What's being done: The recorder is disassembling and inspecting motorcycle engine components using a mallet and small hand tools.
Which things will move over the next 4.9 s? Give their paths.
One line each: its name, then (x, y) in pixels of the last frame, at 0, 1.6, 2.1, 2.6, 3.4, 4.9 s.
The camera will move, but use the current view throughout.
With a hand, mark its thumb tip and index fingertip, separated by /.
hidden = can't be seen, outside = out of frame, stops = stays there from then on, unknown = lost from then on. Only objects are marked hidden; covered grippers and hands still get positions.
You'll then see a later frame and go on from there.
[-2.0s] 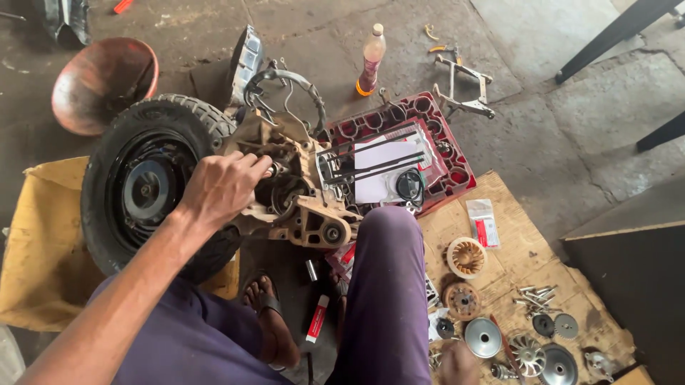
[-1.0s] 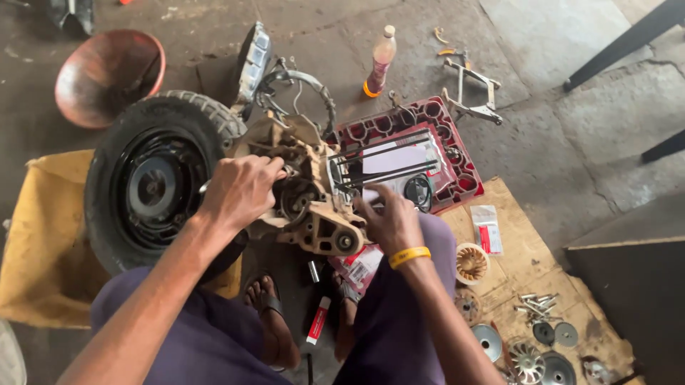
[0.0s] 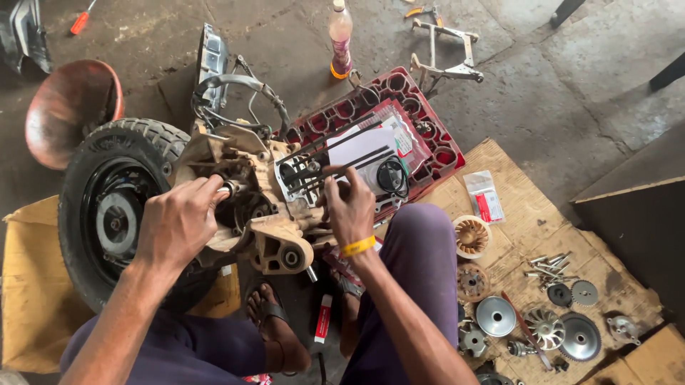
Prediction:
steel engine crankshaft: (226, 189) (209, 204) stops
left hand: (221, 193)/(217, 186) (199, 211)/(183, 198) unknown
right hand: (329, 181)/(323, 168) (341, 247)/(324, 227) (326, 224)/(317, 186) (319, 189)/(308, 153) outside/(502, 375) outside

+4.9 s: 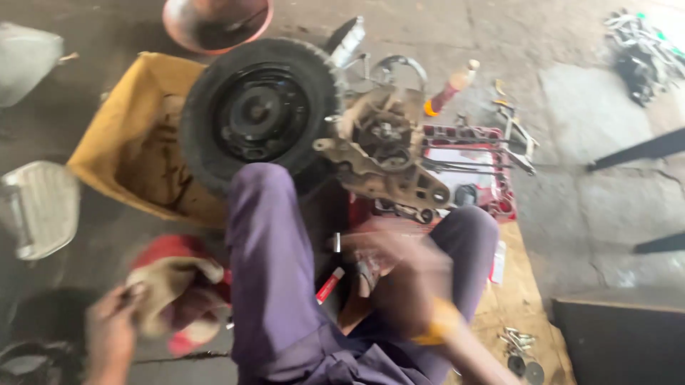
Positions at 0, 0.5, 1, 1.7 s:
red and cream knitted rag: (177, 291) (147, 194) (323, 224) (433, 175)
right hand: (385, 288)/(376, 277) (236, 248)/(226, 187) (350, 231)/(349, 211) (420, 229)/(448, 192)

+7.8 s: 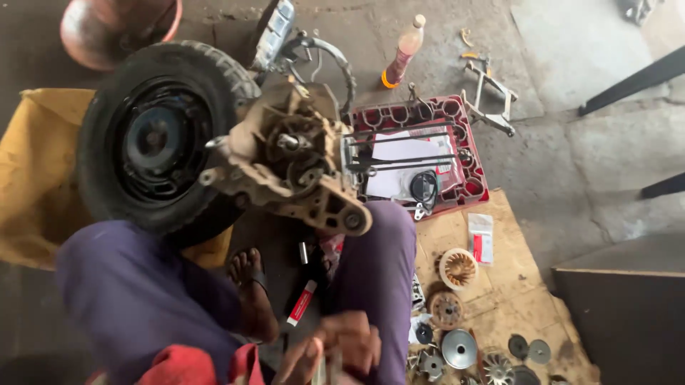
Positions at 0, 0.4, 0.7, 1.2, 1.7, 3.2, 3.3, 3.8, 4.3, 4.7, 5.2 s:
bunch of long steel bolts: (324, 369) outside outside outside outside outside outside (176, 248) (210, 261) (218, 281) (218, 285)
left hand: (317, 344)/(354, 330) (313, 372)/outside (287, 363)/(320, 360) (309, 359)/(347, 358) (320, 358)/(354, 359) (263, 360)/(287, 381) (234, 338)/(262, 364) (145, 208)/(175, 214) (190, 227)/(212, 231) (186, 251)/(215, 241) (198, 257)/(214, 257)

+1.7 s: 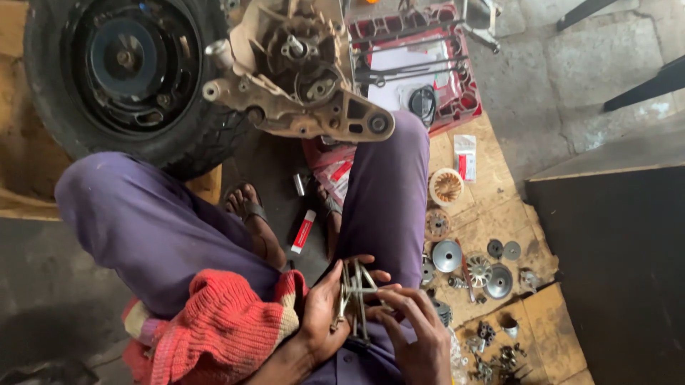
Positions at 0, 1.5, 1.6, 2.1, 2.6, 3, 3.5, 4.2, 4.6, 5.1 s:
bunch of long steel bolts: (354, 299) (304, 308) (286, 294) (181, 143) (214, 167) (232, 183) (229, 190) (223, 165) (221, 156) (217, 155)
long steel bolt: hidden hidden hidden hidden hidden hidden (253, 232) (388, 29) (378, 5) outside
left hand: (336, 261)/(369, 259) (292, 258)/(322, 272) (264, 235)/(298, 257) (135, 93)/(177, 100) (185, 129)/(214, 132) (190, 151)/(225, 138) (201, 161)/(223, 159) (205, 137)/(233, 139) (205, 129)/(232, 132) (200, 129)/(227, 131)
right hand: (378, 317)/(381, 292) (372, 92)/(347, 73) (375, 81)/(345, 66) (309, 99)/(282, 88) (332, 128)/(293, 107) (252, 228)/(238, 198) (279, 239)/(276, 221) (429, 20)/outside outside outside

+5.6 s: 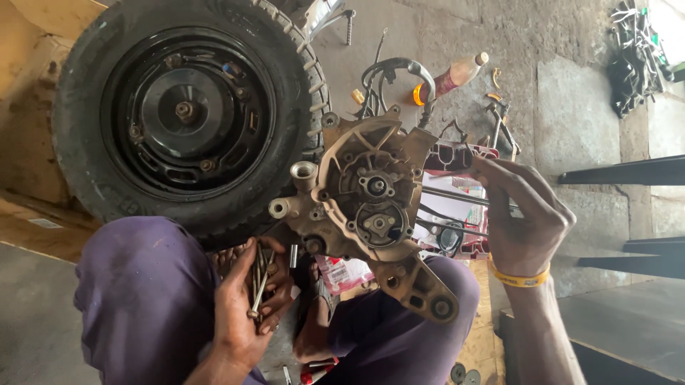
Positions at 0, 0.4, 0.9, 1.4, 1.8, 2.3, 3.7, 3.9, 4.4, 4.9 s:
bunch of long steel bolts: (260, 278) (260, 278) (261, 277) (259, 278) (315, 220) (361, 165) (373, 240) (357, 233) (357, 231) (355, 236)
left hand: (249, 243)/(277, 253) (251, 242)/(279, 255) (251, 242)/(278, 253) (250, 243)/(278, 255) (308, 163)/(347, 195) (360, 117)/(386, 146) (402, 214)/(415, 217) (372, 207)/(406, 205) (373, 206)/(408, 211) (367, 204)/(417, 204)
right hand: (486, 173)/(483, 156) (479, 169)/(478, 150) (469, 168)/(461, 153) (466, 168)/(459, 151) (443, 180)/(431, 155) (436, 172)/(436, 162) (403, 191)/(411, 180) (408, 237)/(414, 222) (422, 252)/(404, 220) (396, 278)/(423, 201)

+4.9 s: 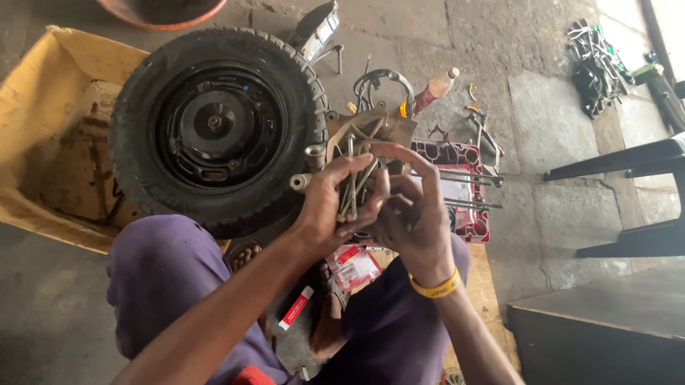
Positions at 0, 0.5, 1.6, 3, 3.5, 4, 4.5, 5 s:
bunch of long steel bolts: (354, 182) (328, 206) (323, 209) (307, 208) (327, 207) (300, 214) (247, 199) (251, 202)
long steel bolt: hidden (404, 221) (411, 189) hidden hidden hidden hidden hidden
long steel bolt: hidden hidden hidden hidden hidden (363, 216) (350, 214) (346, 225)
left hand: (361, 155)/(397, 153) (318, 174)/(348, 142) (312, 191)/(338, 154) (273, 173)/(318, 147) (278, 171)/(337, 143) (276, 183)/(305, 174) (221, 171)/(243, 161) (222, 172)/(247, 161)
right hand: (389, 216)/(402, 151) (409, 211)/(412, 168) (436, 181)/(431, 174) (424, 139)/(425, 145) (345, 216)/(328, 191) (384, 218)/(384, 221) (354, 223)/(357, 217) (353, 231)/(355, 226)

